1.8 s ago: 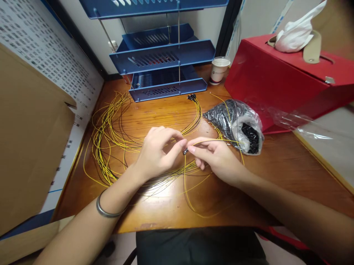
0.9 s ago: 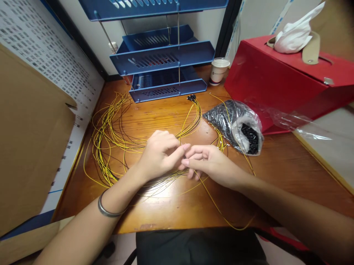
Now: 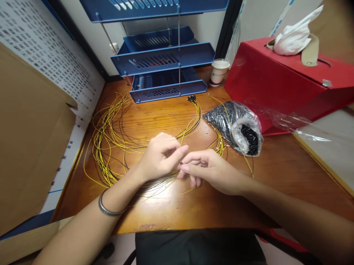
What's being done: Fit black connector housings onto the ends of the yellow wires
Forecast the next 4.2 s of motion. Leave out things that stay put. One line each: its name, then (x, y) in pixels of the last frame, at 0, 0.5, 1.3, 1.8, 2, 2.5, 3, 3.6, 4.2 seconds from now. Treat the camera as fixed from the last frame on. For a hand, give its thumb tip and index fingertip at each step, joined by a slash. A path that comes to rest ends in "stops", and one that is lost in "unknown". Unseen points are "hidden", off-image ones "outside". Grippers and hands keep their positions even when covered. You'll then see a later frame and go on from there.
yellow and black wire pair: (183, 136) (169, 149) (165, 141) (167, 125) (165, 142) (164, 123) (161, 139) (142, 122) (140, 133)
black connector housing: (181, 164) (180, 168) (181, 161) (182, 160) (182, 162) (183, 159) (183, 161) (183, 160) (184, 154)
left hand: (187, 148)/(175, 162) (163, 122)/(163, 139) (158, 118)/(158, 136) (178, 137)/(169, 153) (163, 121)/(158, 141) (184, 143)/(174, 158) (156, 117)/(155, 139) (167, 121)/(157, 142) (184, 139)/(170, 157)
right hand: (176, 168)/(180, 177) (176, 174)/(180, 181) (178, 167)/(179, 172) (181, 165)/(180, 173) (182, 168)/(181, 174) (185, 163)/(182, 167) (185, 165)/(184, 168) (187, 164)/(184, 168) (188, 157)/(184, 159)

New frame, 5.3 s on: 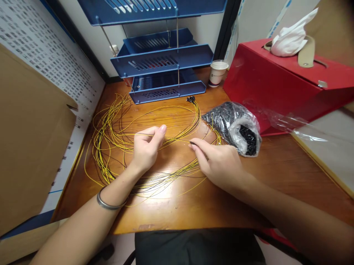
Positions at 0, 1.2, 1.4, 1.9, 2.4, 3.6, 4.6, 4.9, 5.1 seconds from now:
yellow and black wire pair: (133, 134) (135, 150) (135, 161) (132, 163) (129, 170) (129, 171) (130, 164) (130, 169) (130, 170)
black connector housing: (190, 143) (197, 136) (194, 137) (196, 136) (190, 139) stops
left hand: (168, 125)/(159, 149) (180, 148)/(175, 159) (184, 149)/(181, 157) (180, 150)/(175, 160) (185, 149)/(183, 157) (187, 151)/(189, 149) (190, 144)/(185, 161) (191, 149)/(186, 160) (190, 149)/(185, 160)
right hand: (195, 147)/(191, 143) (194, 148)/(188, 138) (192, 151)/(185, 141) (191, 151)/(187, 138) (189, 156)/(181, 141) (191, 153)/(184, 141) (190, 155)/(181, 144) (191, 156)/(181, 141) (191, 156)/(181, 140)

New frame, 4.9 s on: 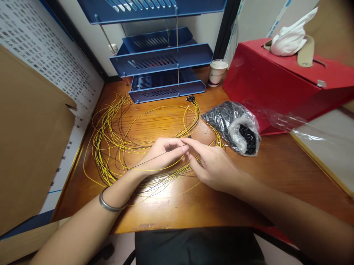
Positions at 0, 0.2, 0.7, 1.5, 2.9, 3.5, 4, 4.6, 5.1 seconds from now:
yellow and black wire pair: (130, 169) (130, 169) (129, 170) (128, 164) (123, 181) (121, 183) stops
black connector housing: (190, 136) (190, 136) (192, 135) (195, 134) (190, 135) (192, 135) (188, 140) (187, 140) (187, 143)
left hand: (191, 148)/(186, 159) (190, 149)/(185, 159) (188, 150)/(187, 156) (186, 146)/(177, 161) (185, 146)/(178, 161) (186, 150)/(181, 164) (182, 140)/(185, 139) (183, 141)/(184, 145) (183, 143)/(181, 151)
right hand: (191, 155)/(181, 140) (191, 155)/(181, 140) (191, 153)/(183, 137) (191, 152)/(187, 132) (185, 161)/(180, 135) (187, 157)/(183, 134) (191, 159)/(181, 149) (190, 159)/(180, 150) (190, 161)/(182, 157)

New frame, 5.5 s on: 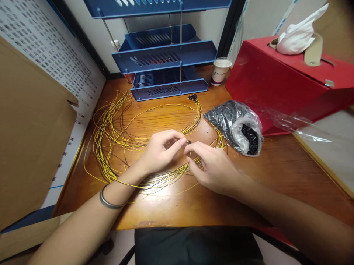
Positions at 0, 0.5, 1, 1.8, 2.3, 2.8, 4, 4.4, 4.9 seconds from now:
yellow and black wire pair: (122, 183) (122, 183) (122, 184) (122, 187) stops
left hand: (186, 141)/(185, 146) (186, 142)/(186, 144) (186, 142)/(186, 145) (187, 143)/(187, 147) (185, 144)/(186, 145) (186, 144)/(189, 140) (185, 146)/(190, 145) (185, 147)/(190, 146) (186, 143)/(191, 142)
right hand: (191, 160)/(186, 157) (192, 159)/(184, 155) (192, 159)/(183, 155) (193, 158)/(186, 155) (193, 157)/(187, 156) (193, 158)/(187, 157) (193, 158)/(187, 158) (193, 158)/(187, 159) (194, 142)/(194, 141)

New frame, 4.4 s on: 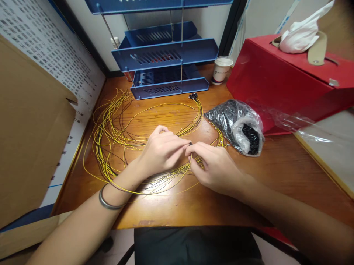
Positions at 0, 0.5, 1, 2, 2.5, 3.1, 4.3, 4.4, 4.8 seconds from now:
left hand: (185, 147)/(190, 145) (187, 142)/(191, 141) (187, 143)/(188, 144) (185, 144)/(188, 144) (185, 142)/(188, 143) (187, 144)/(187, 150) (189, 149)/(190, 152) (189, 148)/(190, 152) (191, 147)/(187, 158)
right hand: (194, 158)/(187, 158) (195, 141)/(195, 140) (190, 146)/(191, 142) (189, 147)/(190, 142) (190, 145)/(192, 141) (191, 144)/(192, 139) stops

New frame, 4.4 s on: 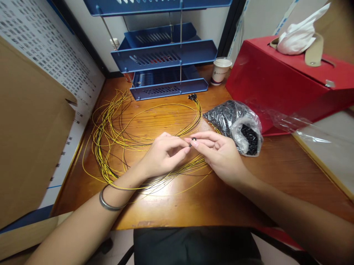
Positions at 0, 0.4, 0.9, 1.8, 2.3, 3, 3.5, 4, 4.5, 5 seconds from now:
yellow and black wire pair: (122, 188) (122, 189) (122, 188) (121, 187) (123, 180) (168, 134) (188, 146) (169, 159) (168, 159) (160, 164)
black connector housing: (193, 140) (193, 141) (195, 138) (194, 140) (203, 129) (234, 105) outside (236, 109) (222, 104) (173, 121)
left hand: (188, 149)/(189, 153) (190, 148)/(186, 159) (187, 143)/(187, 151) (184, 140)/(188, 145) (184, 140)/(186, 145) (140, 98)/(143, 135) (97, 77)/(99, 101) (107, 103)/(101, 101) (164, 128)/(161, 122) (172, 131)/(168, 128)
right hand: (189, 143)/(191, 139) (189, 143)/(191, 139) (190, 142)/(192, 137) (189, 143)/(192, 138) (200, 131)/(203, 128) (233, 103)/(238, 96) (327, 103)/(298, 108) (235, 107)/(236, 104) (218, 107)/(220, 102) (181, 121)/(170, 121)

